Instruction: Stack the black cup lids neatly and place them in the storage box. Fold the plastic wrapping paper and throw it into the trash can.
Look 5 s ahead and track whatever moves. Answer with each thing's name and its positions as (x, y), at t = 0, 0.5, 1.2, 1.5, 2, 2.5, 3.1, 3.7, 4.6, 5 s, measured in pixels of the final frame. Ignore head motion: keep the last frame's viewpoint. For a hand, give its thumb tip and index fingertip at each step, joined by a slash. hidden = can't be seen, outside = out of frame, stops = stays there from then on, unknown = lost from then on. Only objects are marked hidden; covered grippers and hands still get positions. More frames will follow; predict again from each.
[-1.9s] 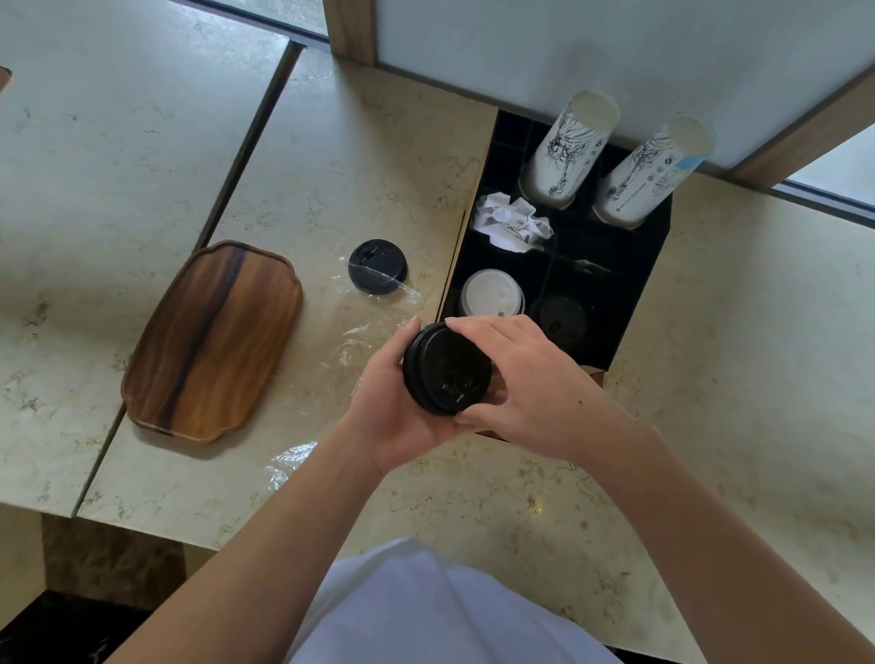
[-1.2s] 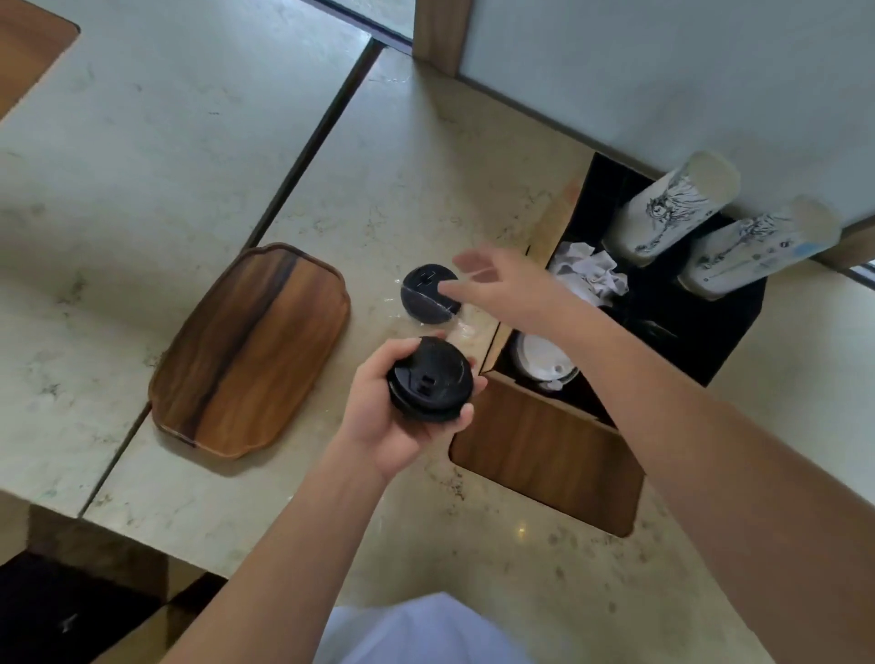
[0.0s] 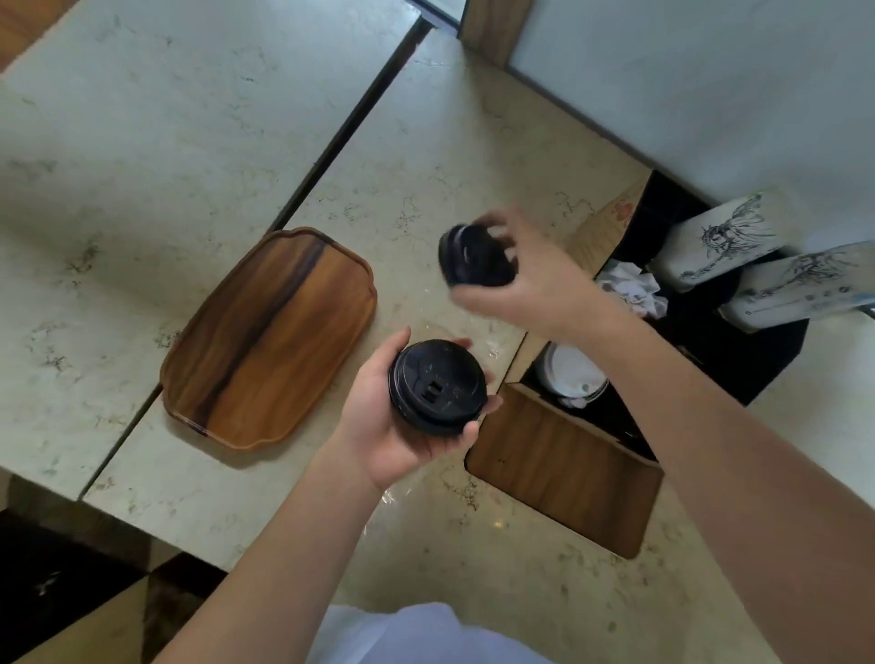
stack of black cup lids: (437, 387) (547, 557) outside (670, 655) (679, 549) (654, 401) (641, 400) (645, 404) (652, 413) (652, 413)
small stack of black cup lids: (477, 257) (579, 575) outside (682, 656) (685, 547) (657, 400) (644, 398) (649, 401) (654, 406) (654, 406)
left hand: (423, 333)/(477, 349) (549, 454)/(597, 494) outside outside/(697, 605) (706, 549)/(691, 531) (652, 422)/(640, 400) (649, 384)/(627, 396) (666, 375)/(618, 396) (418, 485)/(420, 481) (348, 530)/(342, 559)
right hand: (448, 297)/(472, 225) (570, 653)/(549, 498) outside/(634, 634) outside/(699, 590) (655, 580)/(698, 504) (627, 415)/(684, 386) (613, 420)/(660, 378) (616, 433)/(681, 380) (537, 535)/(530, 535) (416, 480)/(427, 518)

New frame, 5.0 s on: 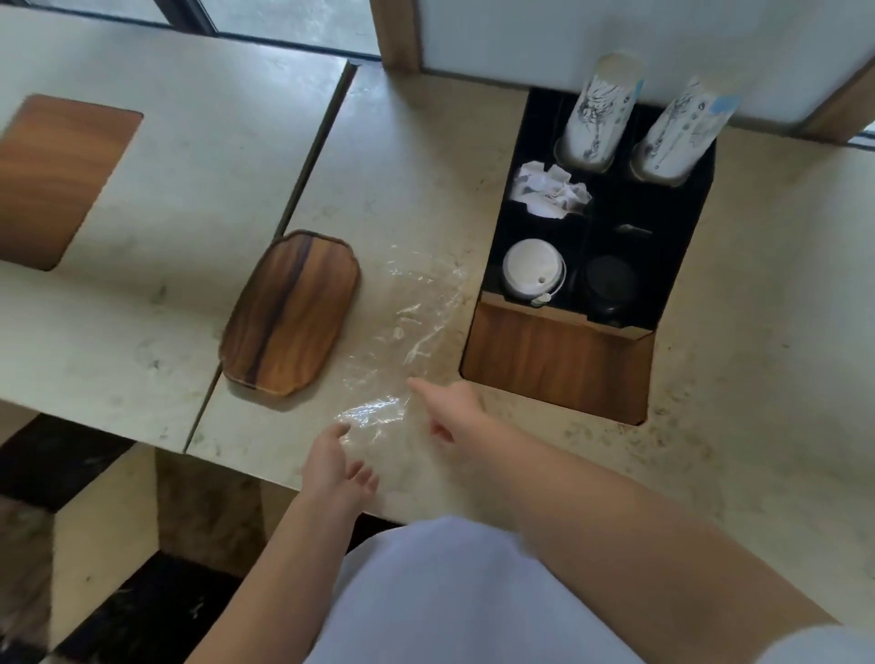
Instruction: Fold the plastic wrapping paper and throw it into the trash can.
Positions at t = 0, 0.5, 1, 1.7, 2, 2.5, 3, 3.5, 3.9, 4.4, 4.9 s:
clear plastic wrapper: (401, 342) (426, 359) (554, 348) (551, 340) (547, 380) (555, 395) (538, 419) (527, 420) (518, 410) (512, 447) (516, 471)
left hand: (362, 424)/(363, 448) (398, 409)/(395, 417) (587, 393)/(565, 404) (569, 313)/(552, 325) (550, 332)/(549, 339) (530, 336)/(535, 339) (501, 351)/(493, 371) (520, 347)/(523, 353) (504, 317)/(507, 320) (496, 346)/(479, 337) (495, 511)/(483, 523)
right hand: (409, 380)/(428, 411) (442, 413)/(444, 419) (638, 414)/(668, 336) (588, 451)/(588, 446) (575, 472)/(578, 465) (583, 490)/(580, 486) (575, 500)/(571, 495) (565, 507)/(563, 503) (561, 511)/(564, 519) (575, 397)/(599, 387) (519, 402)/(504, 362)

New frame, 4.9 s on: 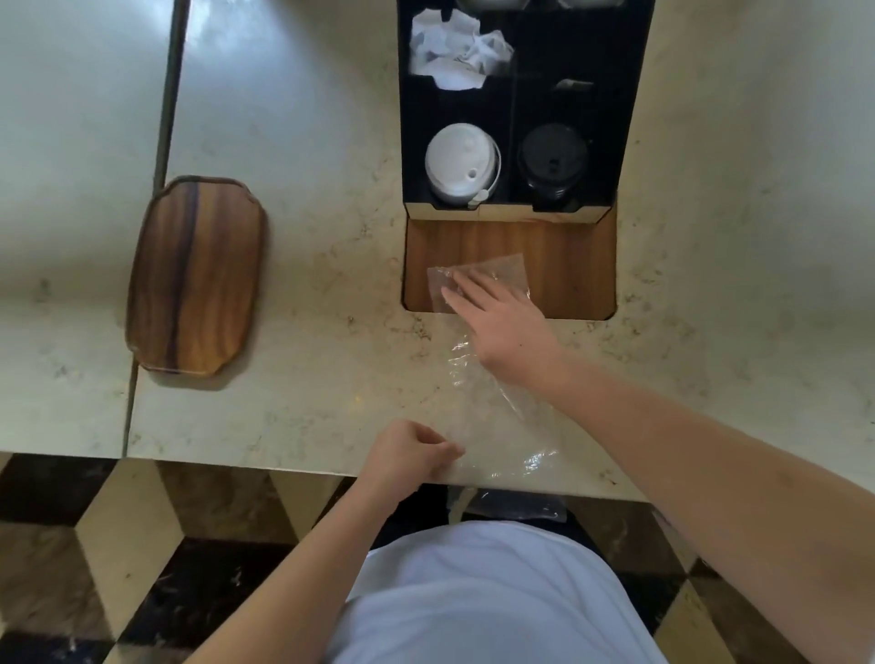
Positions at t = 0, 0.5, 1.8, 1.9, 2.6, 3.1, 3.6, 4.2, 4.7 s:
clear plastic wrapper: (495, 394) (485, 396) (483, 374) (482, 374) (505, 382) (509, 383) (485, 390) stops
left hand: (465, 444)/(455, 458) (442, 453)/(441, 468) (477, 265)/(472, 262) (474, 258)/(470, 260) (439, 283)/(443, 285) (463, 281)/(463, 264) (458, 283)/(460, 280) (427, 301)/(450, 291) (460, 294)/(458, 278)
right hand: (474, 322)/(450, 281) (469, 316)/(450, 276) (524, 263)/(520, 270) (521, 259)/(517, 267) (547, 274)/(524, 268) (520, 276)/(519, 262) (524, 305)/(530, 299) (543, 299)/(539, 296) (522, 302)/(525, 287)

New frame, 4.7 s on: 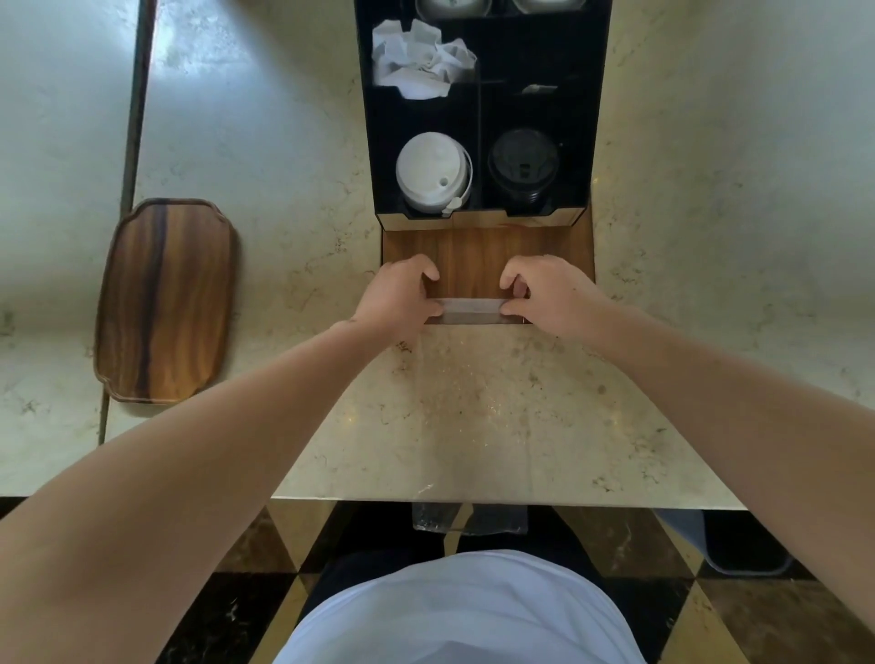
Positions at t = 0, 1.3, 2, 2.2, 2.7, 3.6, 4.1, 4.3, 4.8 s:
clear plastic wrapper: (472, 404) (473, 412) (469, 417) (467, 418) (465, 417) (468, 426) (470, 438) stops
left hand: (439, 304)/(436, 287) (439, 323)/(433, 303) (413, 337)/(420, 334) (419, 339)/(415, 339) (425, 327)/(429, 322) (430, 348)/(427, 335) (404, 380)/(415, 378) (418, 387)/(416, 385) (418, 365)/(421, 370)
right hand: (502, 308)/(504, 293) (500, 323)/(505, 304) (525, 332)/(515, 337) (515, 341)/(512, 340) (502, 336)/(503, 331) (498, 354)/(498, 344) (523, 366)/(516, 376) (513, 389)/(504, 379) (506, 370)/(508, 377)

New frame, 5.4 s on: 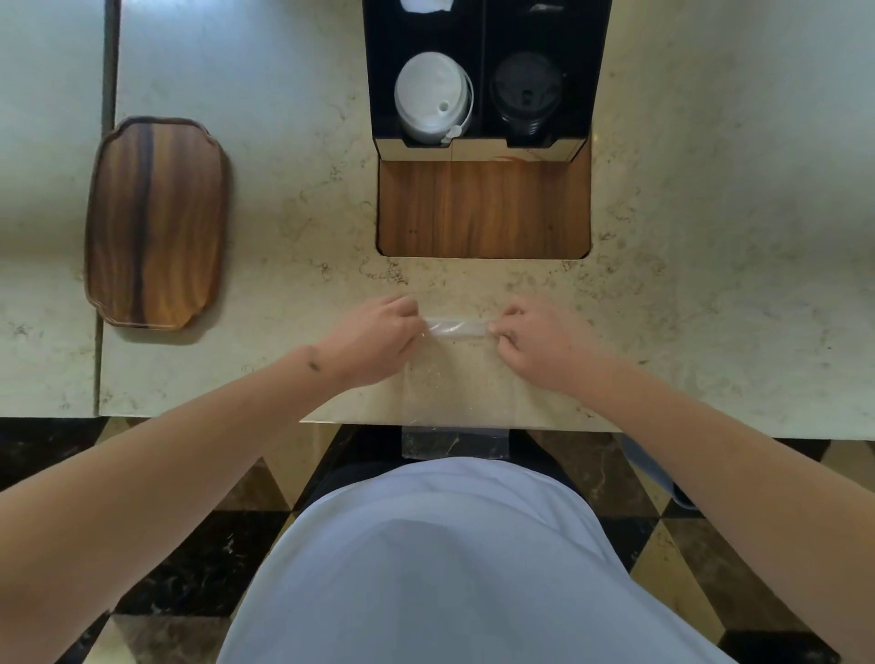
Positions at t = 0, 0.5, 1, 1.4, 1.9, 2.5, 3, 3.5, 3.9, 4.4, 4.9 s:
clear plastic wrapper: (457, 372) (461, 377) (458, 385) (459, 383) (462, 340) (463, 335) (466, 330) (459, 335) (461, 335) (455, 340) (455, 345)
left hand: (419, 332)/(419, 336) (419, 329)/(422, 332) (418, 358)/(413, 358) (419, 349)/(422, 342) (404, 318)/(411, 319) (436, 310)/(437, 300) (412, 307)/(416, 314) (424, 327)/(415, 329) (417, 317)/(419, 324) (422, 321)/(421, 317) (410, 353)/(414, 348)
right hand: (500, 335)/(496, 341) (499, 330)/(502, 335) (500, 361)/(507, 367) (492, 349)/(494, 346) (505, 322)/(508, 324) (497, 315)/(497, 311) (513, 307)/(518, 319) (497, 328)/(504, 335) (510, 321)/(505, 329) (492, 336)/(495, 337) (503, 369)/(502, 353)

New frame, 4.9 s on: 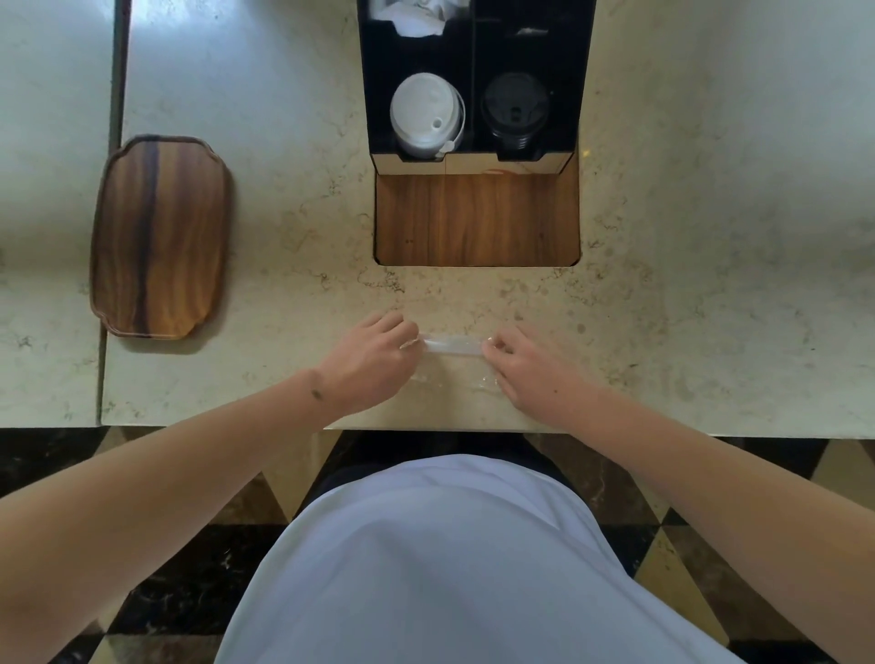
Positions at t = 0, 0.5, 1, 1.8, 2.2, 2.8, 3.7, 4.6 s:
clear plastic wrapper: (451, 350) (451, 357) (450, 363) (454, 364) (557, 388) (773, 599) outside (727, 457)
left hand: (407, 359)/(411, 354) (398, 354)/(410, 356) (425, 349)/(425, 340) (418, 354)/(417, 357) (531, 375)/(544, 375) (778, 568)/(770, 583) outside outside
right hand: (498, 373)/(496, 358) (502, 361)/(495, 366) (479, 359)/(482, 356) (494, 369)/(494, 375) (590, 417)/(585, 412) (772, 618)/(756, 604) outside/(868, 600) (735, 464)/(711, 476)

